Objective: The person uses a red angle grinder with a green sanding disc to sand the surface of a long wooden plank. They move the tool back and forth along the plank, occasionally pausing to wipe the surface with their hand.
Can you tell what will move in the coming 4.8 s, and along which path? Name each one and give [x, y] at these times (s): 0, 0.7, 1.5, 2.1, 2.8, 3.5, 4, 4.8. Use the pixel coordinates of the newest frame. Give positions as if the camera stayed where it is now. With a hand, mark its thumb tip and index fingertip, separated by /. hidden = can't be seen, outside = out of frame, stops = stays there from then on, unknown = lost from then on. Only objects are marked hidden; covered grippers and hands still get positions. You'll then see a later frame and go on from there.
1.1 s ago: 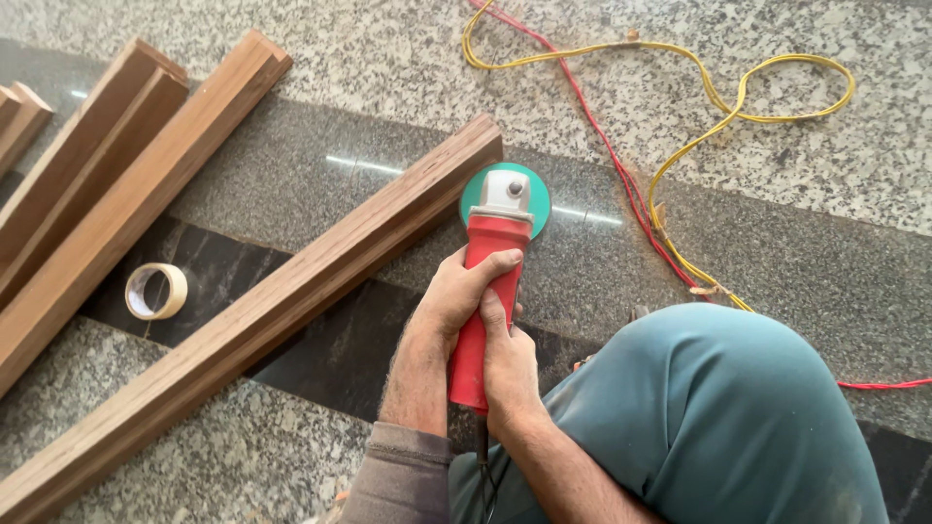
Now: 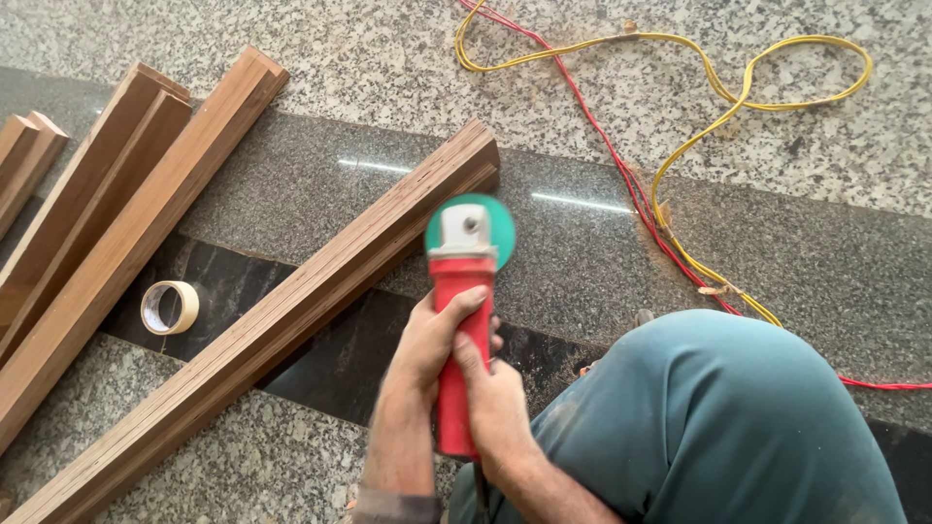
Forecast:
red angle grinder with green disc: [465, 313] [431, 347] [391, 372] [362, 397] [280, 431] outside outside outside
long layered wooden plank: [262, 329] [262, 329] [262, 329] [262, 329] [262, 329] [294, 314] [313, 340] [313, 340]
left hand: [478, 292]/[480, 294] [437, 321]/[446, 322] [388, 345]/[403, 343] [358, 369]/[370, 363] [275, 419]/[284, 405] outside outside outside
right hand: [464, 337]/[444, 362] [433, 371]/[427, 402] [397, 391]/[398, 431] [371, 412]/[372, 444] [299, 470]/[331, 461] [269, 357]/[275, 306] [299, 378]/[305, 347] outside

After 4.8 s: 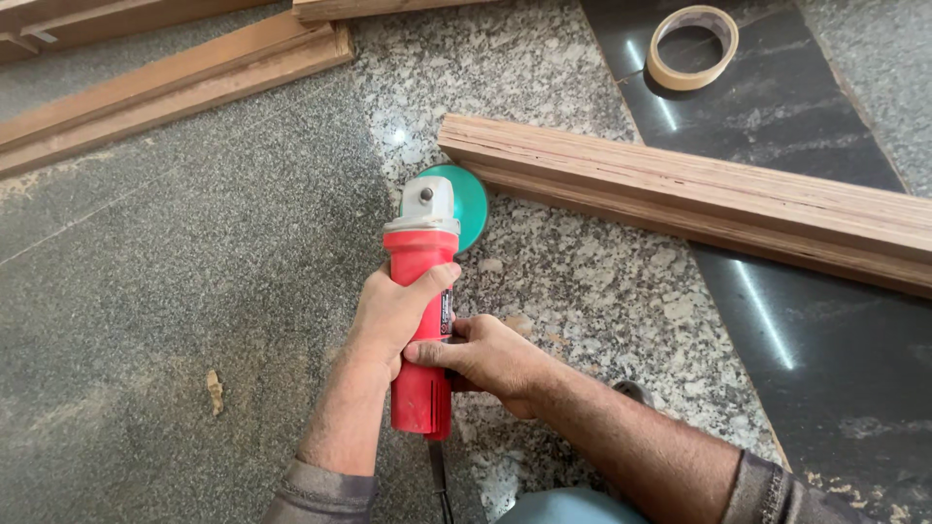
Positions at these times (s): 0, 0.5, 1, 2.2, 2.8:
red angle grinder with green disc: [424, 294] [430, 299] [456, 299] stops
left hand: [449, 270]/[438, 265] [460, 280]/[444, 275] [485, 288]/[467, 275] [496, 280]/[479, 279] [492, 278]/[472, 276]
right hand: [412, 350]/[418, 351] [413, 356]/[420, 361] [428, 357]/[428, 357] [446, 355]/[446, 357] [445, 354]/[449, 360]

